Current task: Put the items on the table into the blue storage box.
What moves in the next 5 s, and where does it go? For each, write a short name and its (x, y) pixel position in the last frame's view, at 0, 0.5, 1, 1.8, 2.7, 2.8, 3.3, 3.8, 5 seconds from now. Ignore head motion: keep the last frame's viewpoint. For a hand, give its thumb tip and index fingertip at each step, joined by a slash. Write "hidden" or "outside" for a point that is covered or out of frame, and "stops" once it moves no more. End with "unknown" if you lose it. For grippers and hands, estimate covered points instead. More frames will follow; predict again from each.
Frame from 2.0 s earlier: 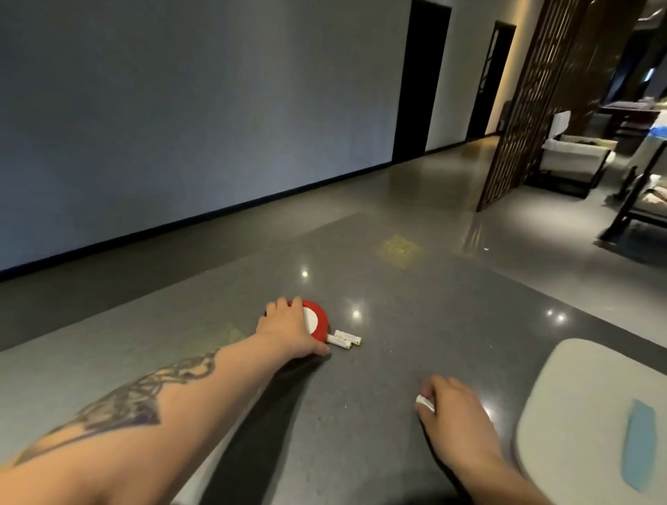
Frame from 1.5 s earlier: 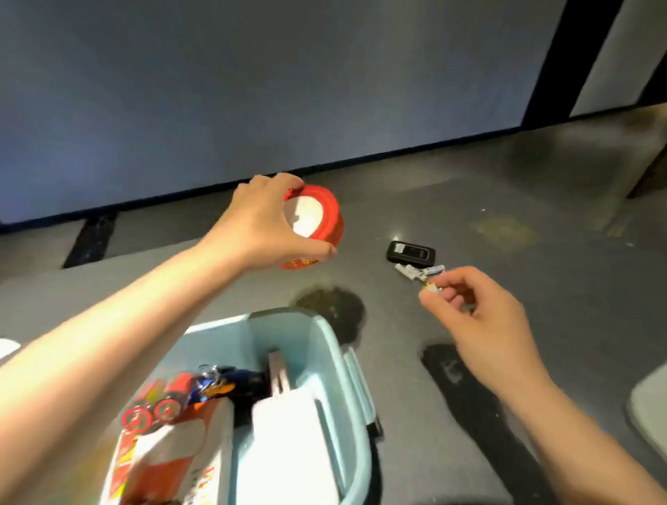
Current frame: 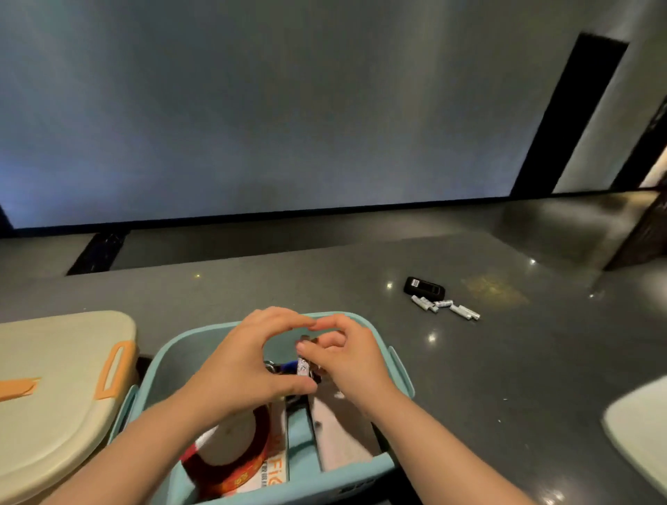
white battery: (304, 364) (306, 341) (308, 337) (305, 347) (232, 390) (237, 393) (262, 403) hidden hidden
pair of white batteries: (465, 311) (458, 312) (451, 312) (422, 371) (293, 382) (288, 404) (290, 420) (309, 430) hidden
left hand: (317, 387)/(319, 325) (320, 382)/(309, 337) (309, 376)/(298, 340) (315, 371)/(308, 342) (262, 410)/(250, 376) (265, 413)/(257, 374) (285, 427)/(280, 389) (323, 399)/(317, 370) (434, 314)/(427, 302)
right hand: (295, 348)/(307, 332) (436, 309)/(433, 299) (450, 314)/(455, 310) (415, 395)/(413, 346) (286, 413)/(274, 366) (284, 432)/(270, 386) (283, 441)/(285, 391) (393, 359)/(388, 340) (441, 313)/(442, 308)

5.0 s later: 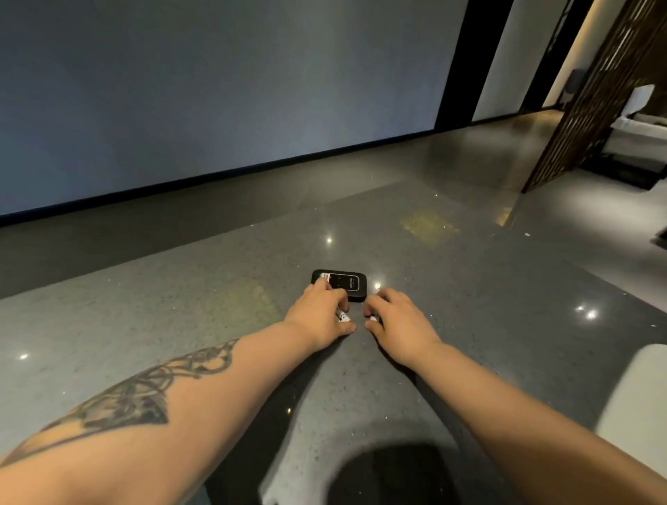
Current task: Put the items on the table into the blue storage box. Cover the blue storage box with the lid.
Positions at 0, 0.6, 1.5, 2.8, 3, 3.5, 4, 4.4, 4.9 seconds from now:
bunch of white batteries: (342, 314) (183, 318) outside hidden hidden hidden hidden hidden hidden
white battery: (373, 317) (308, 365) hidden hidden hidden hidden hidden hidden hidden
small black device: (341, 283) (341, 283) (341, 283) (319, 285) (321, 296) outside outside outside outside
cream lid with blue handle: (640, 406) (640, 406) (640, 406) (640, 406) (640, 406) (640, 406) (640, 406) (640, 406) outside
left hand: (357, 325)/(346, 306) (213, 360)/(196, 317) outside outside/(76, 477) outside/(65, 482) outside outside outside outside
right hand: (366, 320)/(367, 311) (282, 401)/(295, 342) outside (299, 292)/(325, 281) (301, 309)/(331, 291) outside outside outside outside

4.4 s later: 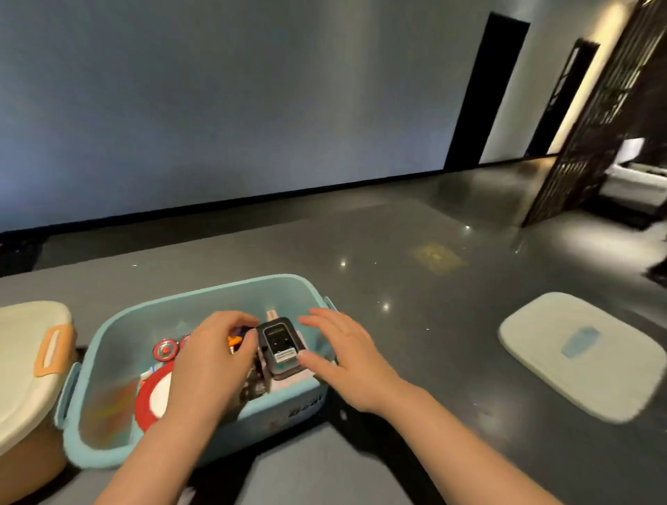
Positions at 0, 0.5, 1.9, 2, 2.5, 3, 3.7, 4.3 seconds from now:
cream lid with blue handle: (582, 349) (598, 338) (345, 251) (276, 271) (154, 347) (163, 353) (193, 347) (115, 379)
left hand: (254, 335)/(262, 325) (382, 350)/(384, 339) (235, 307)/(240, 288) (181, 304)/(183, 285) (158, 346)/(159, 324) (177, 341)/(178, 314) (246, 332)/(241, 303) (100, 420)/(81, 392)
right hand: (298, 351)/(297, 318) (544, 380)/(556, 358) (363, 251)/(360, 230) (306, 264)/(296, 248) (221, 323)/(207, 316) (225, 335)/(219, 318) (287, 325)/(302, 316) (138, 420)/(155, 346)

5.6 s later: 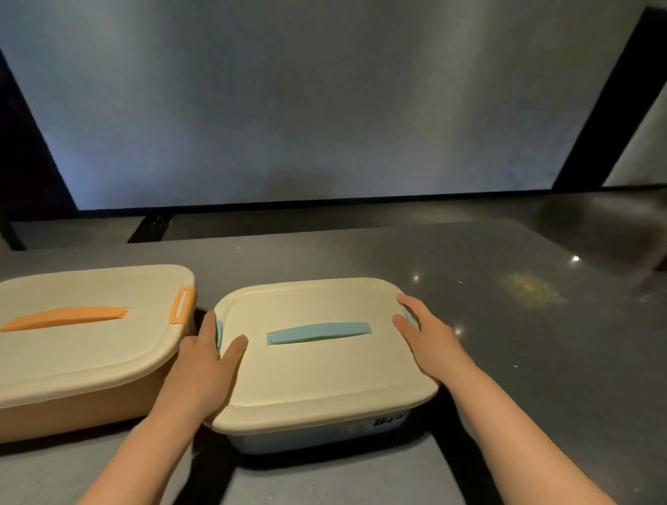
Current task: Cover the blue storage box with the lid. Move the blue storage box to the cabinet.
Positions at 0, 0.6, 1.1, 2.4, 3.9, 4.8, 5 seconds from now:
cream lid with blue handle: (321, 349) outside hidden hidden hidden hidden hidden
blue storage box: (325, 433) outside hidden hidden hidden hidden hidden
left hand: (244, 333)/(215, 308) (403, 413)/(403, 363) unknown
right hand: (396, 314)/(397, 295) outside unknown

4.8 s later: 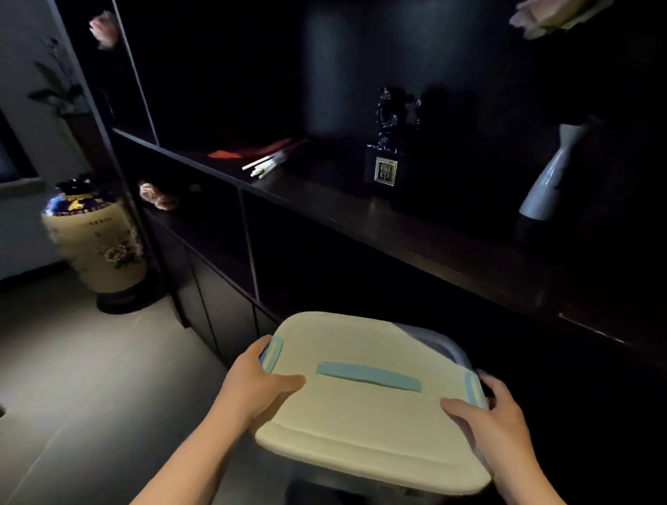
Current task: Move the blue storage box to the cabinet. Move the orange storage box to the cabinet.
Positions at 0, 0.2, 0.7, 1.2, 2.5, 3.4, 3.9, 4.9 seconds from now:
cream lid with blue handle: (370, 396) (377, 361) (382, 331) (383, 319) hidden hidden hidden hidden
blue storage box: (365, 489) (362, 430) (364, 380) (369, 374) hidden hidden hidden hidden
left hand: (304, 380)/(277, 336) (321, 338)/(301, 304) (344, 307)/(344, 300) (364, 333)/(378, 333) unknown
right hand: (442, 412)/(466, 374) (431, 381)/(463, 351) (419, 343)/(431, 338) (376, 349)/(397, 344) unknown

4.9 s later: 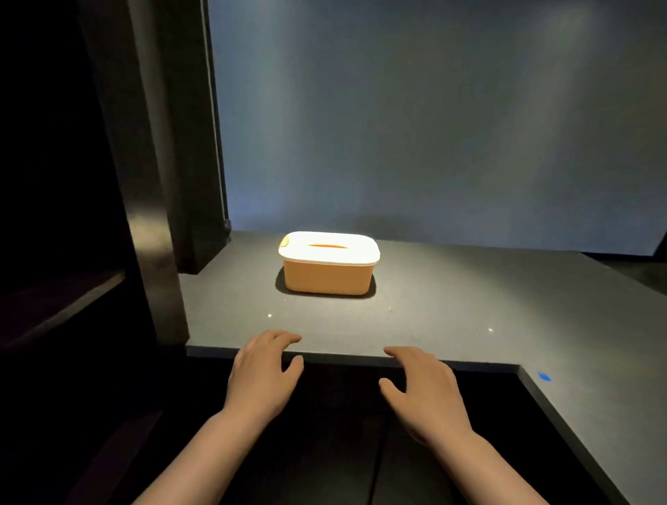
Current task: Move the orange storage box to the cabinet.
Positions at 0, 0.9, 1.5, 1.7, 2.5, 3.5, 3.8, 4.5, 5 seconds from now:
orange storage box with cream lid: (328, 262) (329, 262) (325, 274) (319, 288) outside hidden hidden hidden hidden
left hand: (301, 348)/(301, 327) (297, 241)/(288, 234) (286, 254)/(279, 248) (277, 272)/(268, 265) unknown
right hand: (383, 371)/(384, 339) (357, 249)/(364, 245) (356, 250)/(356, 248) (349, 260)/(345, 257) outside unknown

